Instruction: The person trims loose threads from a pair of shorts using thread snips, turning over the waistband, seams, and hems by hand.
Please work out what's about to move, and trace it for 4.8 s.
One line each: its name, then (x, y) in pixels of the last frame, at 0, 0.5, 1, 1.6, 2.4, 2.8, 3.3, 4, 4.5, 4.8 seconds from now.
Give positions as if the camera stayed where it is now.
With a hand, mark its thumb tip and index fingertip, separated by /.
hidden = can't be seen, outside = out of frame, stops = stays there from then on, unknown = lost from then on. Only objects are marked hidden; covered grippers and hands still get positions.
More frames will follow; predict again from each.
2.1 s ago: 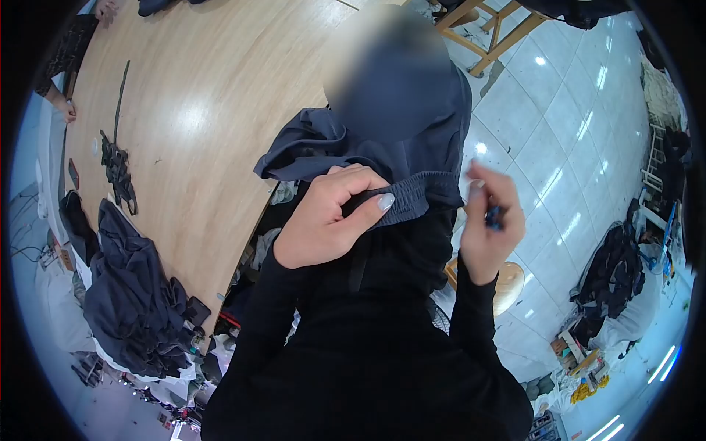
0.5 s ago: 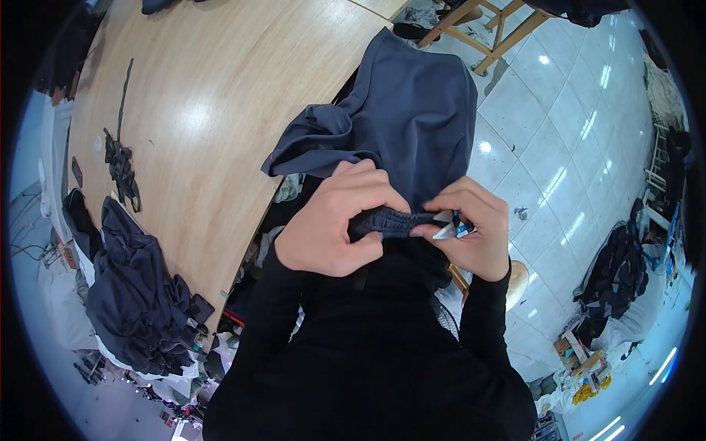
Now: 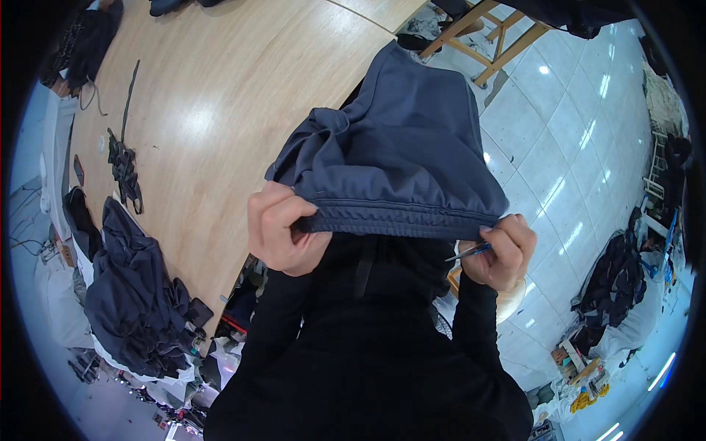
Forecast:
dark grey shorts with logo patch: (392, 154) (396, 161) (407, 158) (389, 156) (409, 158) (404, 161) (410, 153) (410, 151) (406, 136) (404, 132)
blue-handled thread snips: (472, 251) (505, 251) (492, 256) (513, 216) (522, 188) (517, 222) (495, 203) (513, 190) (497, 199) (529, 199)
left hand: (332, 190)/(303, 200) (314, 189)/(278, 200) (323, 186)/(292, 194) (350, 196)/(302, 199) (337, 181)/(332, 162) (287, 146)/(287, 145) (364, 168)/(362, 152) (365, 165)/(360, 137) (426, 210)/(425, 189) (302, 143)/(295, 123)
right hand: (470, 221)/(488, 227) (485, 213)/(519, 234) (471, 233)/(501, 233) (498, 191)/(519, 200) (503, 174)/(509, 174) (515, 201)/(513, 201) (478, 195)/(478, 190) (496, 172)/(492, 169) (474, 198)/(476, 171) (505, 181)/(513, 161)

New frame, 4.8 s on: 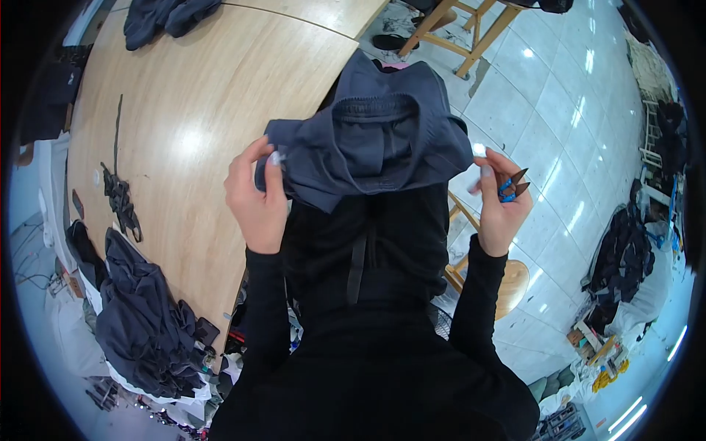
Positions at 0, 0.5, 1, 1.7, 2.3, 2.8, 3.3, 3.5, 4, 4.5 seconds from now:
dark grey shorts with logo patch: (370, 138) (371, 150) (372, 165) (372, 165) (394, 163) (357, 124) (358, 125) (359, 118) (360, 132) (360, 123)
blue-handled thread snips: (511, 187) (490, 185) (506, 177) (487, 195) (497, 190) (476, 208) (481, 189) (468, 178) (463, 194) (463, 193)
left hand: (274, 161)/(265, 143) (302, 193)/(296, 187) (286, 145)/(270, 119) (315, 197)/(303, 181) (332, 118)/(322, 97) (343, 201)/(329, 178) (332, 192)/(327, 179) (313, 168)/(334, 170) (306, 179)/(320, 199) (346, 174)/(386, 156)
right hand: (484, 172)/(490, 151) (467, 168)/(469, 168) (488, 160)/(486, 152) (468, 178)/(471, 171) (472, 176)/(471, 175) (453, 200)/(459, 186) (454, 187)/(452, 179) (460, 176)/(452, 171) (452, 187)/(444, 191) (459, 180)/(437, 170)

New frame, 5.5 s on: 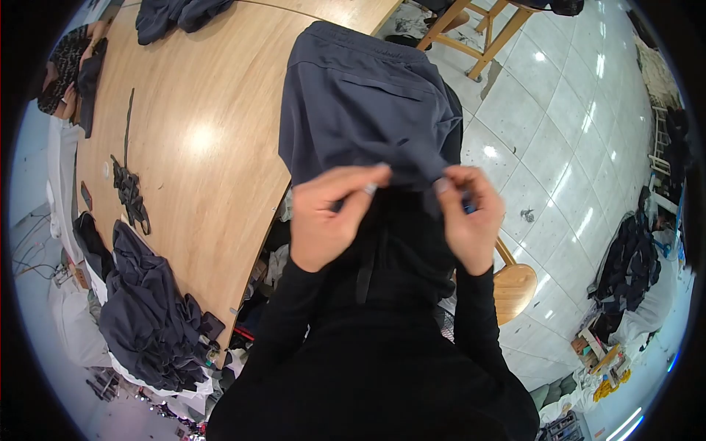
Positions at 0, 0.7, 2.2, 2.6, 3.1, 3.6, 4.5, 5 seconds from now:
dark grey shorts with logo patch: (367, 110) (362, 121) (370, 119) (369, 117) (355, 115) (348, 122) (383, 150) (379, 142)
blue-handled thread snips: (468, 203) (429, 201) (469, 81) (530, 184) (477, 175) (475, 167) (476, 160) (454, 214)
left hand: (365, 188)/(378, 161) (303, 193)/(296, 183) (299, 72)/(293, 65) (248, 189)/(264, 177) (310, 191)/(293, 170) (282, 159)/(264, 144) (343, 212)/(345, 199) (384, 199)/(383, 187)
right hand: (439, 185)/(447, 167) (400, 199)/(398, 192) (448, 74)/(448, 66) (502, 179)/(500, 170) (458, 165)/(458, 156) (454, 153)/(454, 153) (454, 146)/(456, 152) (432, 203)/(437, 196)

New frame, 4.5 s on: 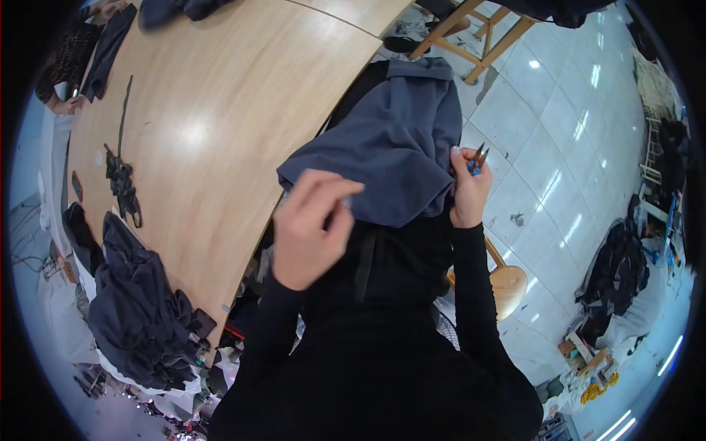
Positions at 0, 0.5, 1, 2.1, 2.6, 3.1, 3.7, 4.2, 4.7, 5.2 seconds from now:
dark grey shorts with logo patch: (386, 149) (384, 140) (385, 156) (386, 153) (384, 149) (390, 143) (372, 182) (378, 181) (397, 187) (387, 183)
blue-handled thread snips: (477, 162) (455, 214) (460, 192) (470, 183) (468, 195) (485, 191) (501, 211) (420, 191) (519, 202) (492, 228)
left hand: (351, 207)/(355, 194) (389, 196)/(388, 185) (298, 181)/(305, 144) (348, 219)/(327, 146) (335, 225)/(335, 205) (322, 192)/(337, 148) (268, 206)/(287, 194) (366, 191)/(356, 186) (347, 208)/(372, 188) (371, 233)/(397, 188)
right hand: (456, 148)/(457, 154) (434, 202)/(439, 195) (445, 192)/(440, 197) (460, 183)/(446, 175) (427, 200)/(441, 194) (449, 178)/(461, 177) (484, 208)/(479, 198) (403, 182)/(415, 171) (499, 211)/(501, 192) (472, 201)/(470, 185)

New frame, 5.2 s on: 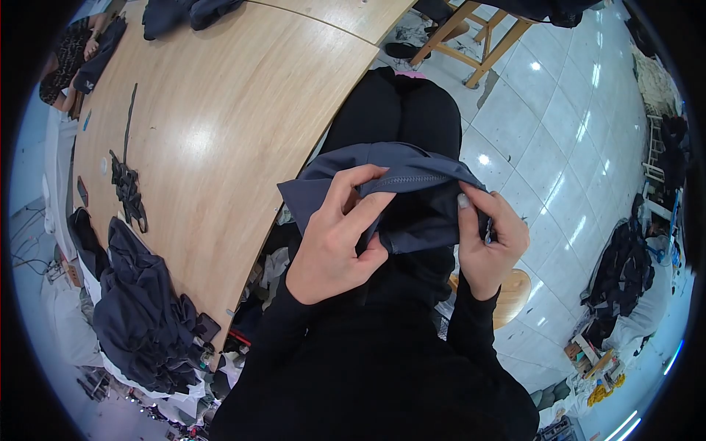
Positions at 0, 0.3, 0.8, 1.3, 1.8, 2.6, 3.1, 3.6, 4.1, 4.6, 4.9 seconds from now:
dark grey shorts with logo patch: (386, 187) (395, 192) (375, 187) (373, 194) (370, 170) (72, 272) (85, 253) stops
blue-handled thread snips: (489, 229) (504, 223) (469, 216) (493, 216) (463, 173) (456, 150) (435, 172) (458, 166) stops
dark grey shorts: hidden hidden hidden hidden outside outside outside outside outside outside (226, 122)
left hand: (369, 236)/(393, 192) (378, 225)/(391, 195) (404, 237)/(408, 224) (298, 205)/(314, 201) (364, 201)/(368, 183) (75, 309)/(72, 316) (280, 94)/(253, 55) (232, 29)/(215, 16) (195, 19)/(193, 15) unknown
right hand: (468, 203)/(466, 188) (465, 231)/(476, 191) (444, 202)/(445, 180) (472, 193)/(469, 181) (446, 161)/(441, 150) (430, 152)/(423, 142) (418, 156)/(411, 155) (444, 150)/(435, 144) stops

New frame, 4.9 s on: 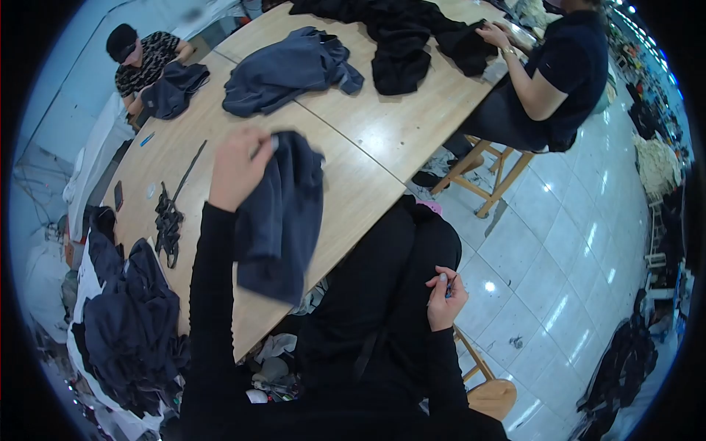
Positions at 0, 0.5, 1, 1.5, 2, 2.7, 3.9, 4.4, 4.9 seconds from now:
dark grey shorts: (281, 215) (284, 248) stops
left hand: (267, 143)/(265, 138) (171, 397)/(133, 378) outside (163, 421)/(160, 432) (166, 434)/outside (202, 389)/(196, 377) (385, 302)/(382, 298) stops
right hand: (443, 275)/(437, 270) (442, 275)/(438, 269) (441, 276)/(436, 271) (441, 277)/(436, 270) (440, 276)/(437, 269) (443, 275)/(438, 268) outside outside outside

